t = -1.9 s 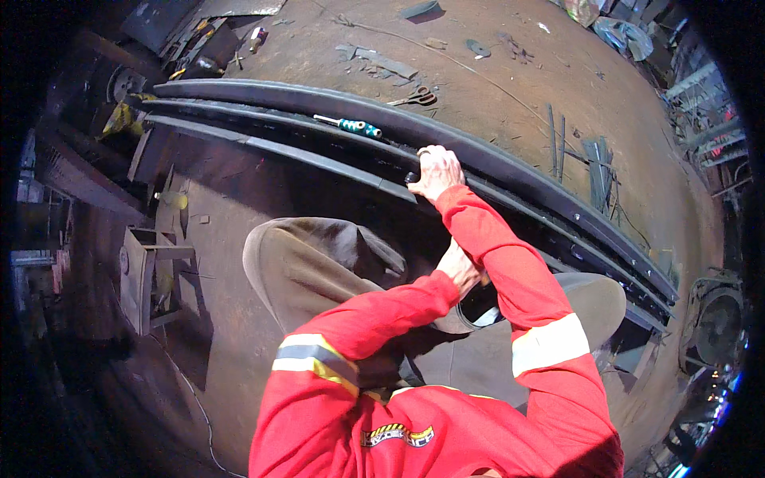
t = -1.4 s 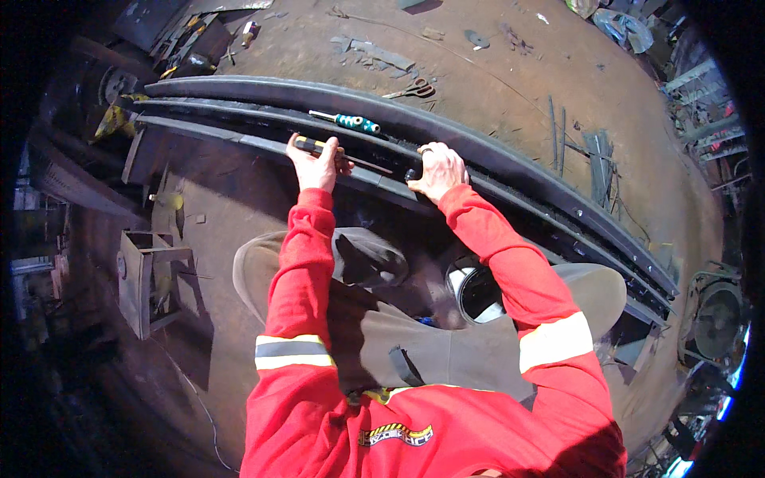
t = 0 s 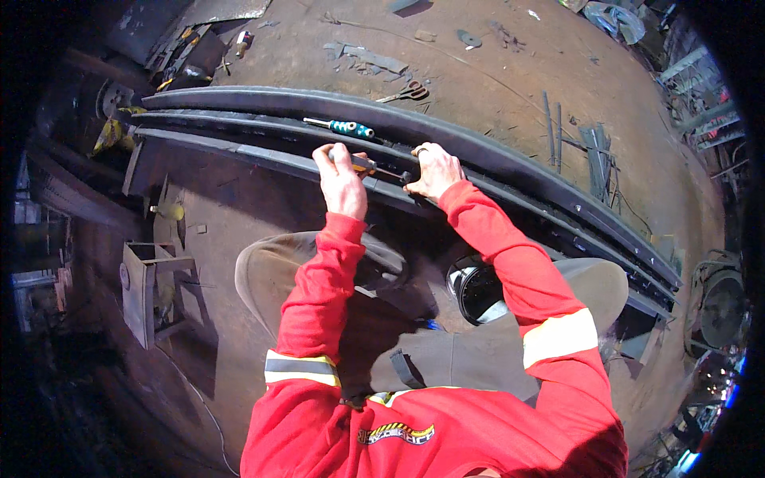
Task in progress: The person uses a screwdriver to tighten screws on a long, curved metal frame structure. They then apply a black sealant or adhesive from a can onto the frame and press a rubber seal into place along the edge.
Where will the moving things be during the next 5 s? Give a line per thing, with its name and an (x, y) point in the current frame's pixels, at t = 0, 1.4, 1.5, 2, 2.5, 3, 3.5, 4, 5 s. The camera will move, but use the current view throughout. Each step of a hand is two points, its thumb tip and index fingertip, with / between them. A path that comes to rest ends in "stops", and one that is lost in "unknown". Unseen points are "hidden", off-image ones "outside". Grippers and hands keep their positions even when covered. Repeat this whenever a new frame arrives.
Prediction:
yellow and black screwdriver: (363, 165) hidden hidden (355, 189) (347, 163) (343, 165) (345, 164) (352, 165) (360, 164)
left hand: (337, 148)/(338, 147) (488, 231)/(490, 213) (493, 242)/(499, 223) (354, 185)/(338, 168) (330, 150)/(315, 144) (327, 151)/(317, 146) (328, 150)/(317, 145) (338, 152)/(327, 146) (360, 153)/(336, 148)
right hand: (411, 187)/(413, 155) (407, 184)/(414, 151) (407, 184)/(413, 152) (409, 183)/(417, 154) (409, 183)/(417, 155) (408, 182)/(415, 154) (408, 182)/(415, 154) (407, 183)/(415, 153) (410, 157)/(417, 161)

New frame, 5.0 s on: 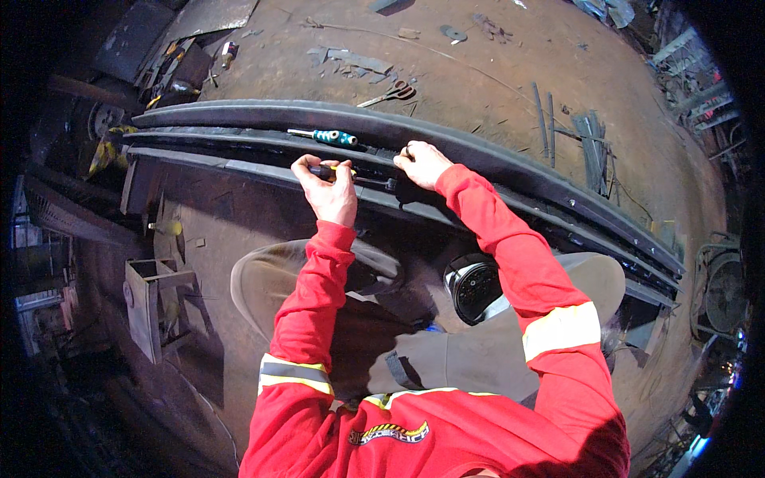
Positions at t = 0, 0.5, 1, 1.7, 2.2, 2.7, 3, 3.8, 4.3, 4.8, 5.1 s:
yellow and black screwdriver: (343, 174) (371, 184) (435, 201) hidden hidden (311, 178) (339, 168) (336, 174) (350, 172) (398, 189) (433, 203)
left hand: (343, 163)/(318, 160) (382, 179)/(365, 170) (486, 236)/(481, 205) (491, 214)/(482, 189) (489, 240)/(494, 217) (301, 171)/(287, 154) (320, 159)/(307, 151) (320, 164)/(308, 158) (335, 163)/(321, 155) (376, 185)/(365, 178) (470, 239)/(473, 216)
right hand: (396, 162)/(403, 165) (397, 160)/(404, 166) (396, 166)/(400, 164) (395, 195)/(399, 155) (396, 191)/(401, 158) (396, 189)/(404, 158) (398, 188)/(406, 157) (398, 189)/(405, 160) (396, 189)/(403, 159) (402, 171)/(404, 162) (402, 161)/(406, 160)

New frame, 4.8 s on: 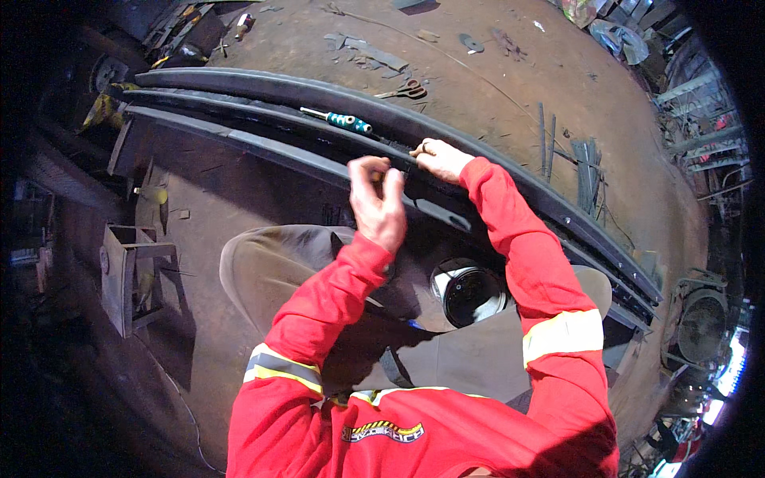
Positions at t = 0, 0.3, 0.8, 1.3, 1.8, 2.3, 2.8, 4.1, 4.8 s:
yellow and black screwdriver: (396, 178) (446, 203) (450, 203) (454, 208) (457, 212) (461, 217) (356, 81) stops
left hand: (392, 175)/(382, 166) (472, 242)/(479, 219) (471, 240)/(470, 217) (452, 212)/(454, 188) (440, 243)/(469, 218) (442, 242)/(459, 219) (440, 206)/(423, 186) (340, 108)/(317, 93) (323, 97)/(317, 79)
right hand: (411, 167)/(412, 159) (412, 157)/(415, 157) (411, 165)/(409, 154) (409, 178)/(404, 162) (492, 204)/(477, 190) (471, 242)/(456, 216) (301, 453)/(269, 424) (471, 399)/(468, 376) (478, 366)/(478, 344)

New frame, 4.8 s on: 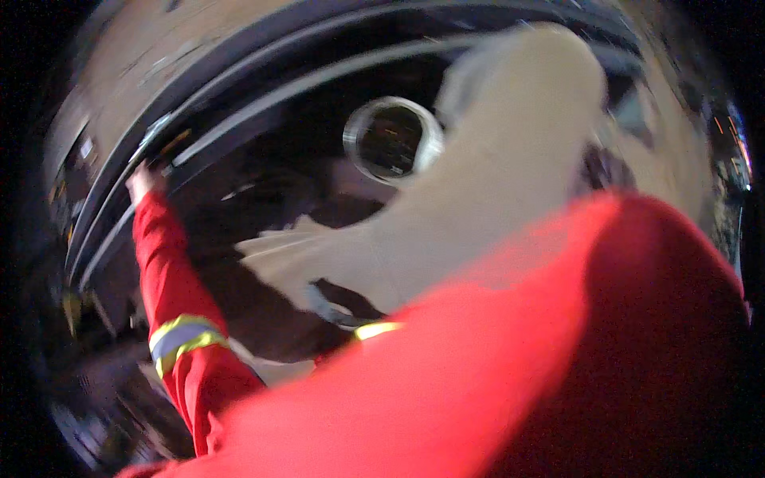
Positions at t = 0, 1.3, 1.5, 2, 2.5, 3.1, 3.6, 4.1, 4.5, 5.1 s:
teal and white screwdriver: (155, 130) hidden hidden hidden hidden hidden (111, 168) (139, 130) (167, 26) outside
left hand: (157, 148)/(144, 144) (124, 143)/(115, 147) (109, 144)/(102, 144) (85, 115)/(84, 132) (164, 124)/(154, 110) (159, 120)/(150, 89) (74, 127)/(77, 134) (126, 124)/(125, 119) (151, 25)/(148, 24) outside
right hand: (270, 276)/(263, 253) (274, 120)/(268, 107) (280, 86)/(263, 59) (296, 49)/(249, 30) (301, 43)/(246, 22) (306, 46)/(246, 19) (152, 168)/(162, 176) (220, 110)/(221, 119) (337, 40)/(351, 50) (340, 54)/(351, 64)

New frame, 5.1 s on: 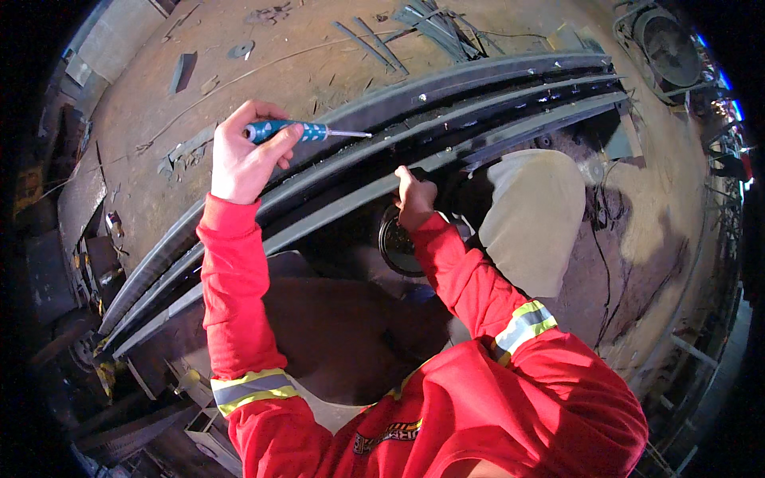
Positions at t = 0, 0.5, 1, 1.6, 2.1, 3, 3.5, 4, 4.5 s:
teal and white screwdriver: (301, 131) (313, 132) (320, 141) (359, 145) (366, 146) (385, 147) (385, 149) (387, 162) (378, 162)
left hand: (295, 130)/(283, 122) (309, 128)/(298, 120) (317, 138)/(307, 128) (365, 148)/(356, 133) (371, 149)/(361, 135) (391, 152)/(378, 136) (390, 155)/(381, 138) (389, 172)/(383, 152) (390, 181)/(366, 170)
right hand: (393, 174)/(401, 179) (394, 170)/(398, 183) (393, 166)/(396, 181) (390, 181)/(393, 182) (389, 182)/(392, 180) (391, 181)/(392, 179) (393, 181)/(393, 179) (392, 182)/(391, 179) (385, 196)/(389, 187)

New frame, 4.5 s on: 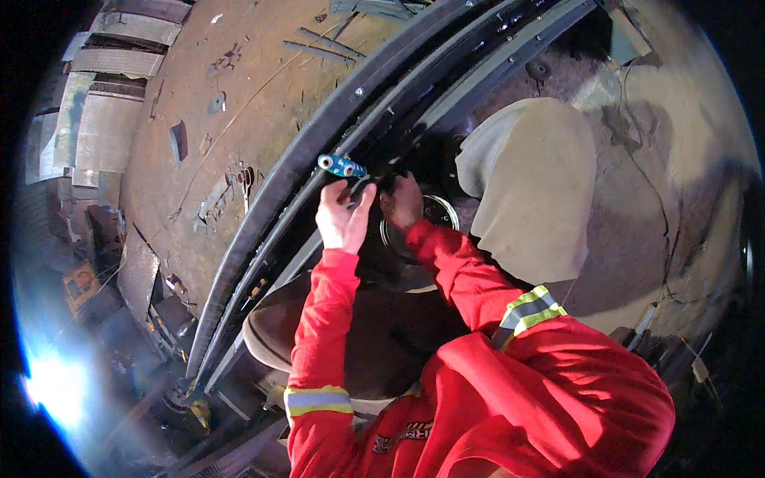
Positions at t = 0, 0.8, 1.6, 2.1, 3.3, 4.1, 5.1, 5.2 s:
teal and white screwdriver: (349, 170) (344, 164) (205, 188) (203, 312) (247, 289) (249, 288) (258, 267) (258, 266)
left hand: (367, 185)/(342, 181) (361, 170)/(348, 163) (238, 181)/(219, 182) (214, 297)/(200, 299) (234, 283)/(246, 277) (240, 276)/(249, 275) (251, 257)/(263, 259) (252, 254)/(263, 260)
right hand: (381, 192)/(384, 181) (381, 170)/(382, 181) (379, 165)/(384, 166) (390, 170)/(394, 169) (296, 254)/(304, 260) (299, 253)/(306, 258) stops

